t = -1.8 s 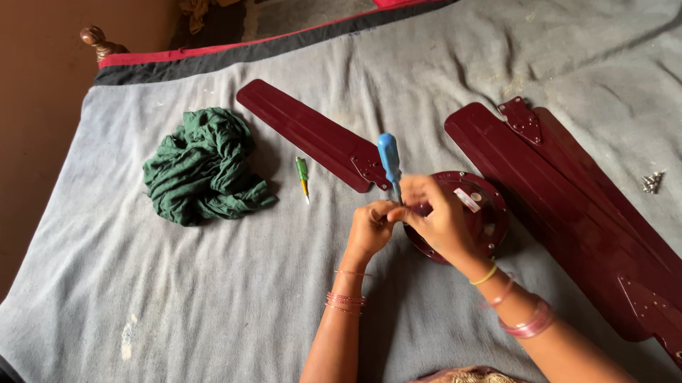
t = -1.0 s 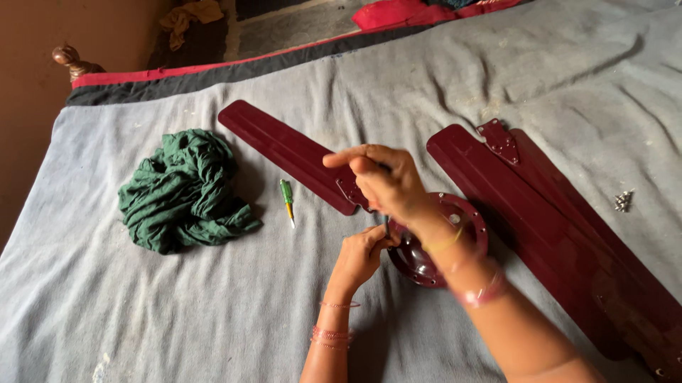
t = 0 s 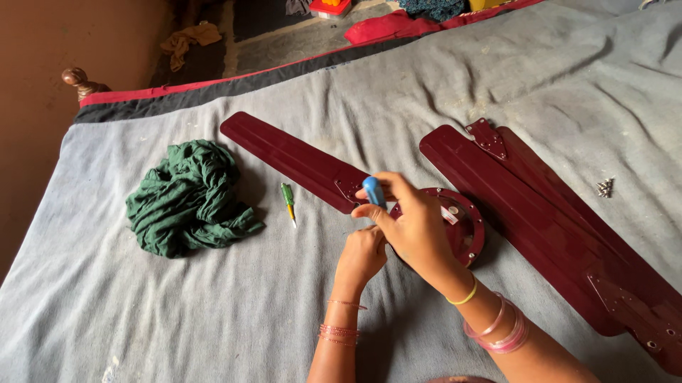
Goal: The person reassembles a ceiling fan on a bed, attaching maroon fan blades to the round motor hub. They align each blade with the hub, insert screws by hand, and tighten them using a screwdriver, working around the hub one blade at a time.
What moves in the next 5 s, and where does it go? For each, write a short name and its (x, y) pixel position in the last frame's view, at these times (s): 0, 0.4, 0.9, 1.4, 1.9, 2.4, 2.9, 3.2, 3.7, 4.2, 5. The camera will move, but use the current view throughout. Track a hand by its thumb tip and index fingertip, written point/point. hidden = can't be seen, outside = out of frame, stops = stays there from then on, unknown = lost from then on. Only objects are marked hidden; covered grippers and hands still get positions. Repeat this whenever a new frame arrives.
blue-handled screwdriver: (377, 200) (331, 205) (221, 280) (222, 283) (240, 270) stops
maroon fan blade: (297, 162) (297, 162) (297, 162) (297, 162) (303, 159) (303, 153) (300, 153) (314, 153) (334, 153) stops
left hand: (382, 241)/(385, 237) (377, 229)/(376, 216) (242, 245)/(246, 240) (264, 237)/(277, 247) (343, 195)/(312, 190) (345, 188)/(295, 188) (339, 180)/(309, 188) (348, 176)/(336, 174) (362, 180)/(348, 176) (367, 186)/(351, 187) (345, 196)/(334, 196)
right hand: (362, 206)/(369, 187) (369, 229)/(369, 202) (490, 195)/(488, 191) (449, 218)/(452, 208) (431, 236)/(441, 216) (425, 239)/(440, 215) (426, 237)/(438, 220) (426, 235)/(439, 218) (426, 236)/(438, 219) (427, 237)/(439, 219) (599, 201)/(613, 200)

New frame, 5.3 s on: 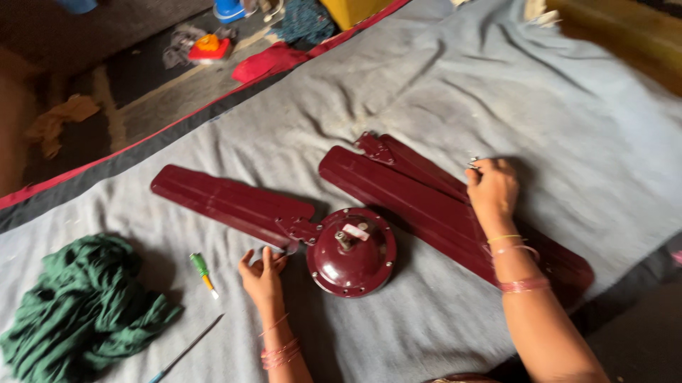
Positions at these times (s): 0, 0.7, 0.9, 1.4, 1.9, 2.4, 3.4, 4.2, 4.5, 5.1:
small silver screw: hidden (398, 183) (336, 193) (323, 224) stops
left hand: (266, 249)/(253, 249) (288, 239)/(285, 242) (300, 241)/(291, 242) (306, 243)/(302, 247) (305, 244)/(302, 247) (302, 244)/(299, 245) (302, 239)/(285, 244) (318, 239)/(285, 242) stops
right hand: (468, 169)/(477, 164) (401, 184)/(400, 177) (342, 197)/(338, 191) (328, 221)/(323, 217) (325, 223)/(320, 218) (321, 225)/(320, 222) (320, 225)/(324, 220) stops

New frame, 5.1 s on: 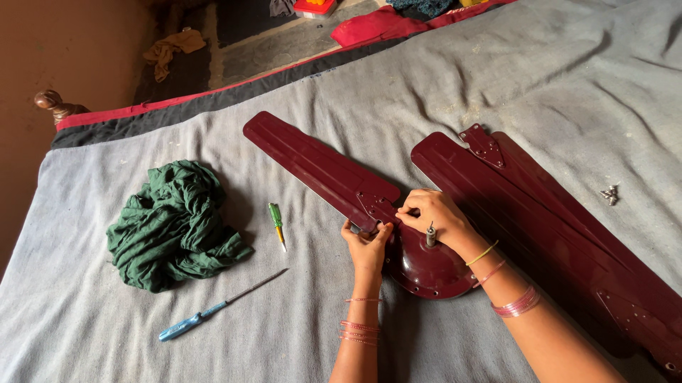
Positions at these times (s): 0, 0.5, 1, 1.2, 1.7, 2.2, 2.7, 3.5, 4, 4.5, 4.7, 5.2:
blue-handled screwdriver: (220, 306) (220, 306) (220, 306) (220, 306) (220, 306) (220, 306) (216, 307) (297, 269) (307, 267) (296, 260) (277, 250) (312, 151)
left hand: (389, 226)/(353, 218) (386, 225)/(356, 216) (378, 225)/(356, 220) (377, 224)/(354, 220) (370, 224)/(350, 219) (329, 224)/(315, 217) (283, 293)/(264, 272) (357, 238)/(354, 230) (312, 262)/(308, 291) (298, 254)/(302, 272) (272, 240)/(283, 244) (323, 164)/(328, 153)

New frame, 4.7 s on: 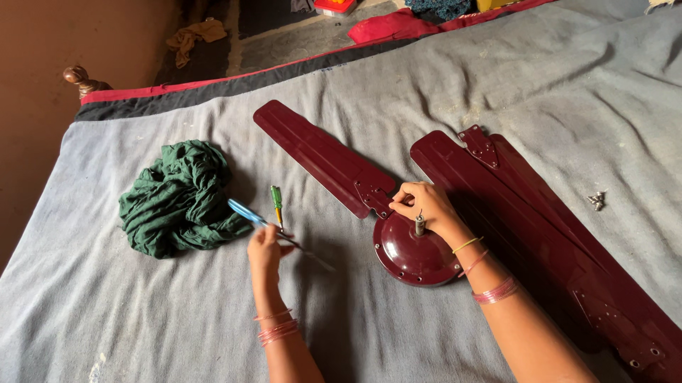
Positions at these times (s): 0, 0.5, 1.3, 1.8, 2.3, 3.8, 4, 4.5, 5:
blue-handled screwdriver: (275, 231) (312, 134) (353, 140) (367, 142) (398, 152) (391, 147) (386, 153) (390, 152) (394, 150)
left hand: (272, 221)/(282, 227) (323, 149)/(328, 139) (358, 150)/(367, 138) (370, 154)/(381, 143) (406, 168)/(395, 157) (395, 165)/(393, 160) (391, 165)/(393, 159) (390, 171)/(388, 164) (398, 167)/(396, 162)
right hand: (393, 205)/(399, 201) (392, 208)/(395, 198) (406, 186)/(404, 177) (401, 188)/(402, 177) (398, 187)/(396, 179) (386, 114)/(362, 63) (367, 110)/(338, 129) (375, 79)/(363, 75) (369, 124)/(349, 142)

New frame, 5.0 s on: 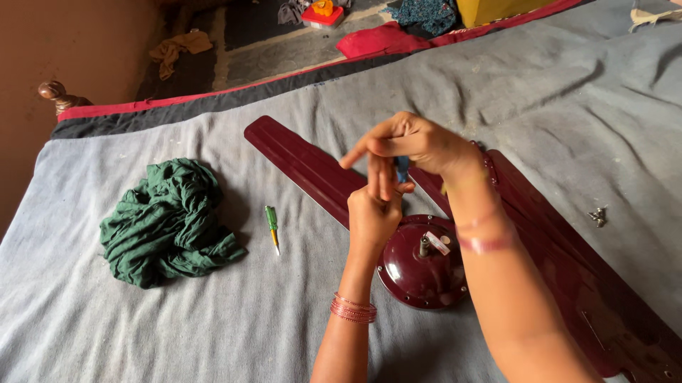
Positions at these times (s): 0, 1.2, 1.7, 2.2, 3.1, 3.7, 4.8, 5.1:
left hand: (401, 187)/(398, 182) (407, 191)/(398, 182) (402, 186)/(397, 179) (377, 191)/(377, 185) (393, 193)/(394, 182) (403, 193)/(395, 189) (398, 193)/(403, 183) (398, 193)/(402, 178)
right hand: (375, 147)/(353, 165) (418, 116)/(408, 108) (381, 151)/(345, 153) (334, 125)/(329, 132) (385, 152)/(380, 146) (392, 166)/(400, 145) (389, 173)/(410, 180) (390, 173)/(416, 175)

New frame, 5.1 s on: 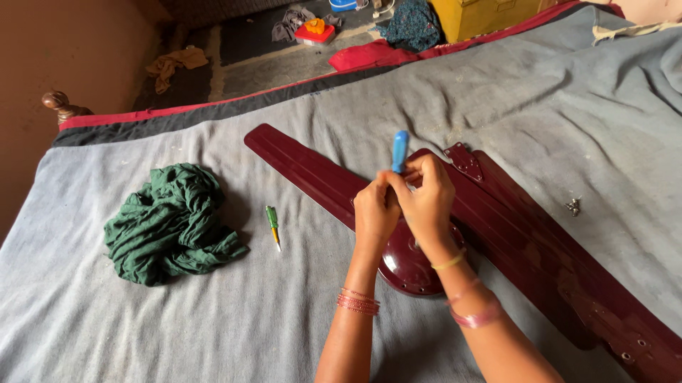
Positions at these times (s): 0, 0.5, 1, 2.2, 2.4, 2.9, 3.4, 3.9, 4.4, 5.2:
blue-handled screwdriver: (397, 170) (336, 164) (316, 171) (315, 185) (290, 191) (288, 218) (287, 213) stops
small silver screw: hidden hidden hidden (435, 219) (406, 223) (387, 223) (380, 229) stops
left hand: (392, 188)/(396, 174) (345, 170)/(347, 172) (321, 170)/(329, 172) (323, 175)/(331, 179) (296, 177)/(307, 181) (284, 202)/(296, 202) (284, 200)/(296, 200) (287, 201)/(298, 202) (287, 202)/(299, 203) (292, 204)/(301, 206)
right hand: (385, 168)/(409, 168) (569, 194)/(570, 172) (551, 193)/(556, 193) (443, 217)/(441, 212) (414, 224)/(407, 220) (391, 224)/(387, 220) (388, 230)/(382, 225) (386, 232)/(380, 226) stops

